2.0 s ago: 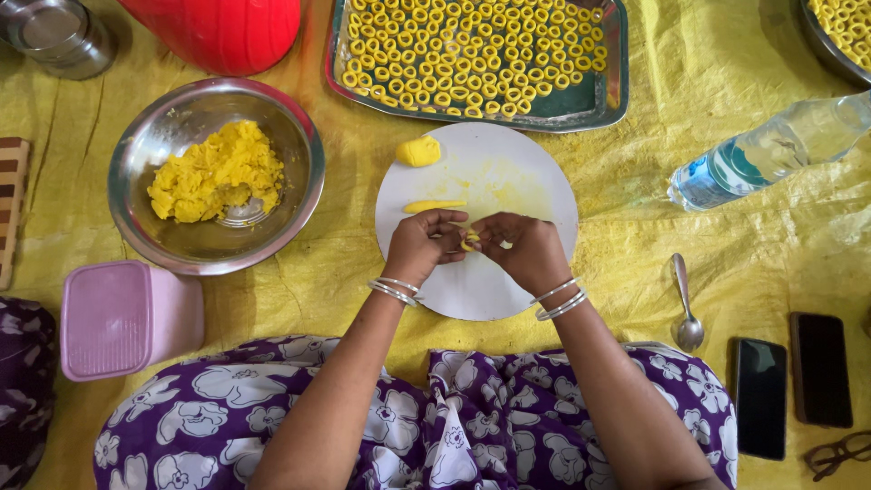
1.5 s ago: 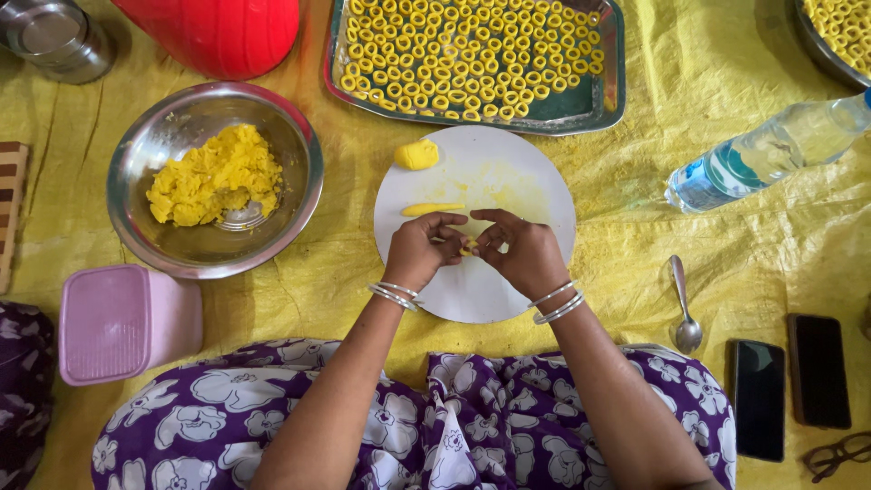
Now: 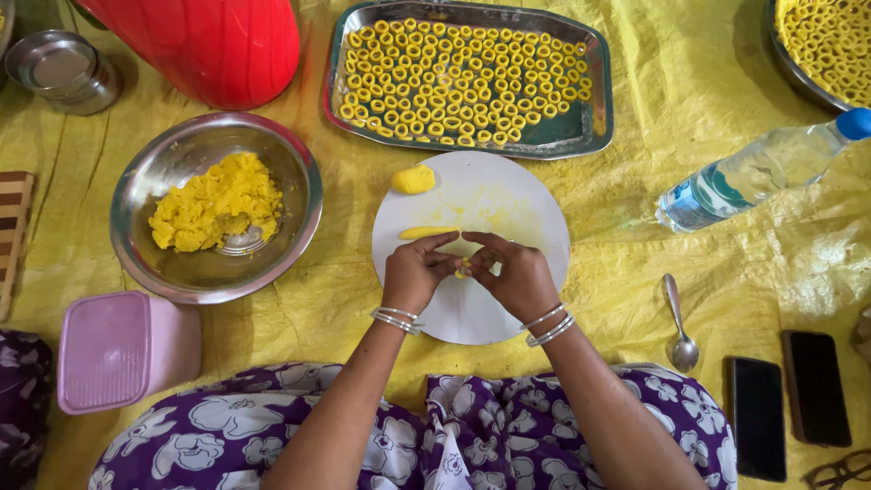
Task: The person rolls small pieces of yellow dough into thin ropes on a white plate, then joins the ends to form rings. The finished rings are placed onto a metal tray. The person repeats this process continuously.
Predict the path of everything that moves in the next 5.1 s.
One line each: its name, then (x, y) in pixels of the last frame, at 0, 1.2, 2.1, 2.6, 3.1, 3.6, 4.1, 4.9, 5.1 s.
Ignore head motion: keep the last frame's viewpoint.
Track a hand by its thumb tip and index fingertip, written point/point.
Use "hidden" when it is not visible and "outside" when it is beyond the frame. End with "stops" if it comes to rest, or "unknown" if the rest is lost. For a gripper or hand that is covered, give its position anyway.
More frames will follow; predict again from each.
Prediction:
yellow dough ring: (463, 268) (469, 295) (471, 283) (465, 272) (459, 247) (464, 253) stops
left hand: (460, 264)/(456, 235) (468, 279)/(476, 253) (466, 269)/(473, 248) (459, 261)/(466, 244) (455, 257)/(450, 225) (459, 249)/(459, 228) (460, 261)/(459, 233) (457, 253)/(461, 244) (454, 258)/(457, 235)
right hand: (470, 270)/(467, 235) (477, 281)/(472, 279) (503, 241)/(494, 247) (510, 227)/(509, 215) (470, 260)/(473, 230) outside (483, 275)/(491, 244) (472, 259)/(474, 242) (468, 263)/(471, 244)

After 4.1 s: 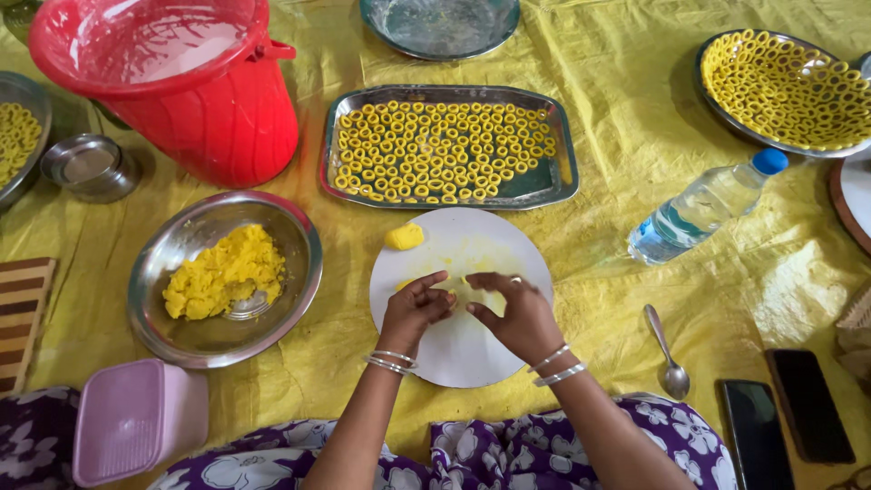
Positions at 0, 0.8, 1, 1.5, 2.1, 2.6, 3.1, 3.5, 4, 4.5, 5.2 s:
yellow dough ring: (452, 298) (453, 292) (452, 295) (507, 225) (548, 173) (548, 175) (542, 163) stops
tapered yellow dough rope: (404, 284) (404, 284) (404, 284) (413, 266) (407, 221) (412, 215) (391, 233) (397, 285) (395, 292) (436, 287) (429, 286)
left hand: (449, 300)/(446, 276) (445, 294)/(449, 286) (443, 299)/(444, 278) (417, 287)/(420, 268) (413, 284)/(415, 266) (415, 285)/(414, 260) (410, 280)/(412, 260) (414, 299)/(414, 274) (408, 301)/(409, 280) (436, 314)/(448, 295) (422, 299)/(430, 280)
right hand: (469, 308)/(473, 281) (459, 297)/(459, 281) (456, 301)/(456, 284) (544, 219)/(547, 213) (561, 162)/(559, 167) (558, 176)/(550, 176) (534, 221)/(523, 218) (477, 320)/(464, 300) (493, 285)/(473, 261) (449, 360)/(464, 301) (432, 346)/(463, 283)

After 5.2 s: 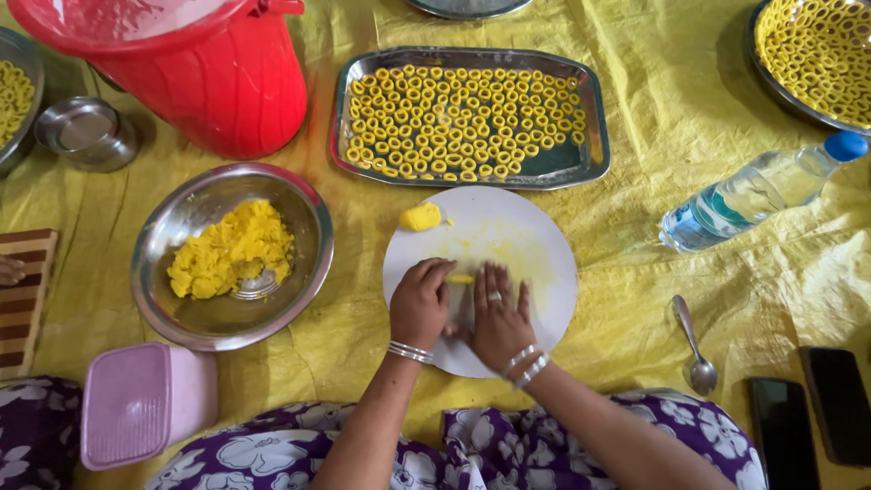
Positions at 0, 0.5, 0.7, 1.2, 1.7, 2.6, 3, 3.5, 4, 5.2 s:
tapered yellow dough rope: (460, 279) (457, 278) (463, 292) (456, 276) (457, 282) (455, 273) (454, 276) (457, 261) (465, 279) (469, 285)
left hand: (442, 281)/(451, 262) (441, 282)/(450, 257) (438, 282)/(444, 255) (435, 283)/(442, 256) (432, 283)/(441, 258) (434, 283)/(443, 262) (432, 283)/(442, 261) (433, 283)/(443, 259) (448, 290)/(452, 263) (585, 339)/(614, 305)
right hand: (449, 328)/(484, 266) (446, 336)/(477, 270) (468, 357)/(503, 287) (451, 337)/(482, 275) (446, 341)/(477, 280) (444, 331)/(476, 270) (439, 341)/(477, 278) (447, 337)/(482, 273) (580, 229)/(558, 206) (557, 240)/(520, 232)

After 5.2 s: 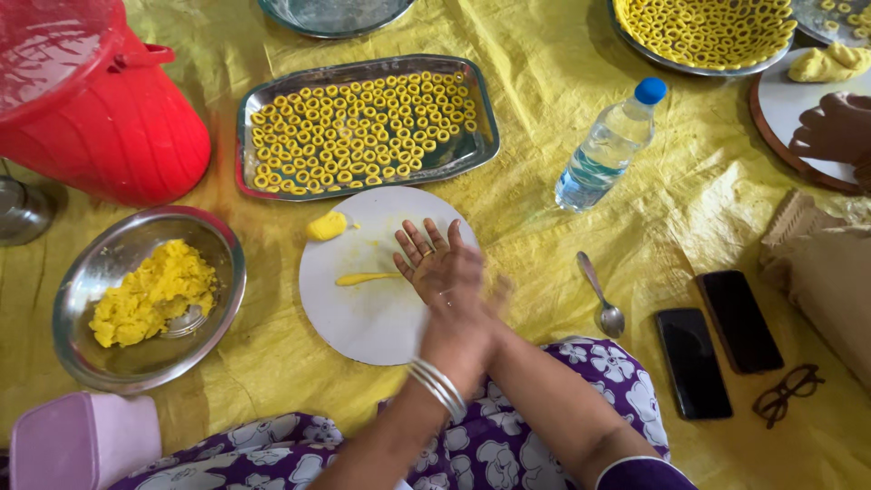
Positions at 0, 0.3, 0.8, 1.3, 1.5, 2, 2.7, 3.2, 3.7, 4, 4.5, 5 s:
tapered yellow dough rope: (365, 278) (365, 278) (365, 278) (382, 275) (385, 277) (382, 279) (383, 269) (384, 273) (386, 271) (387, 262) (386, 253) (370, 271)
left hand: (483, 307)/(503, 271) (561, 404)/(585, 381) (422, 352)/(433, 328) (406, 303)/(376, 259) (410, 310)/(379, 264) (414, 305)/(376, 264) (415, 291)/(376, 253) (428, 297)/(386, 256) (429, 296)/(390, 253) (430, 289)/(397, 250) (430, 279)/(394, 248) (443, 285)/(413, 248)
right hand: (456, 223)/(426, 223) (435, 225)/(421, 220) (485, 209)/(478, 200) (501, 204)/(496, 195) (500, 203)/(495, 194) (493, 206)/(487, 197) (486, 207)/(479, 200) (476, 209)/(469, 203) stops

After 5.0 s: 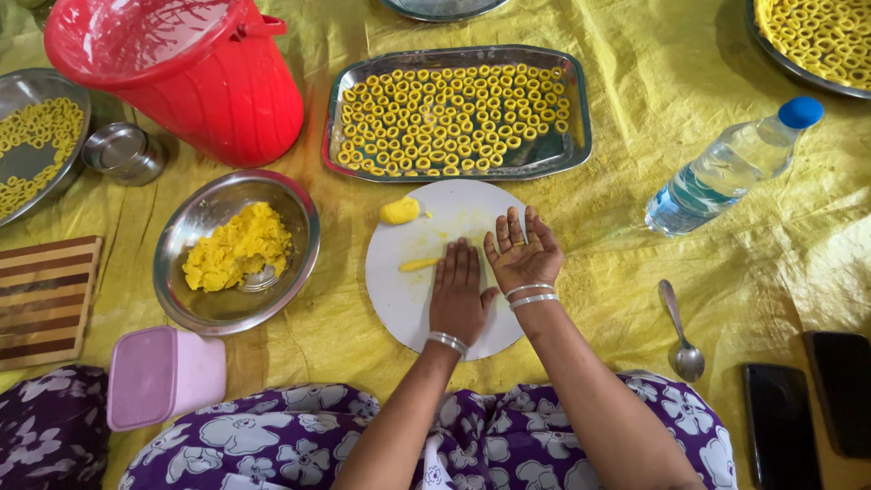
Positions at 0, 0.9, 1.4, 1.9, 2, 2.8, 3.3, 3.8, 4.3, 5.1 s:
tapered yellow dough rope: (423, 263) (422, 262) (420, 263) (420, 263) (420, 263) (422, 263) (402, 262) (424, 252) (421, 243) (421, 243)
thin yellow dough strand: hidden (464, 261) (464, 276) (468, 265) (470, 263) (467, 256) (454, 251) (484, 247) (478, 262) (473, 258)
left hand: (495, 288)/(470, 247) (507, 302)/(476, 256) (520, 332)/(479, 281) (517, 310)/(480, 265) (514, 307)/(480, 260) (499, 305)/(467, 256) (464, 304)/(439, 257) (433, 303)/(407, 258) (427, 272)/(401, 233) (430, 282)/(437, 259)
right hand: (535, 219)/(529, 211) (533, 221)/(526, 213) (541, 217)/(535, 210) (543, 218)/(537, 210) (544, 219)/(537, 210) (547, 220)/(542, 214) (541, 222)/(536, 210) (449, 294)/(474, 240) (446, 323)/(478, 263) (448, 311)/(475, 255)

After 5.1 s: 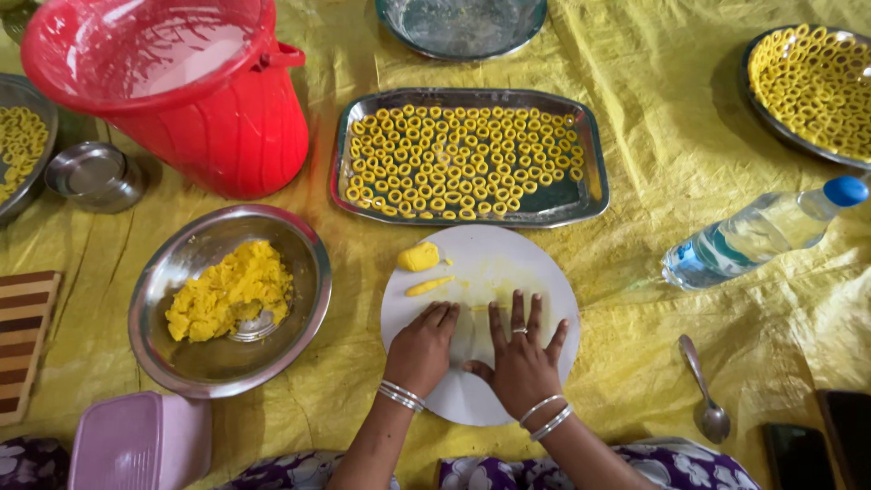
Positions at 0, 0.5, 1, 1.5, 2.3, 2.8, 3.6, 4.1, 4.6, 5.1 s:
thin yellow dough strand: (490, 305) (489, 309) (488, 316) (488, 314) (483, 308) (484, 309) (484, 315) (483, 314) (485, 321) (477, 322)
right hand: (465, 362)/(492, 302) (467, 364)/(495, 307) (452, 372)/(483, 313) (456, 376)/(480, 315) (472, 360)/(504, 302) (468, 356)/(499, 300) (461, 372)/(492, 312) (447, 369)/(468, 309) (446, 384)/(474, 321) (462, 373)/(473, 316)

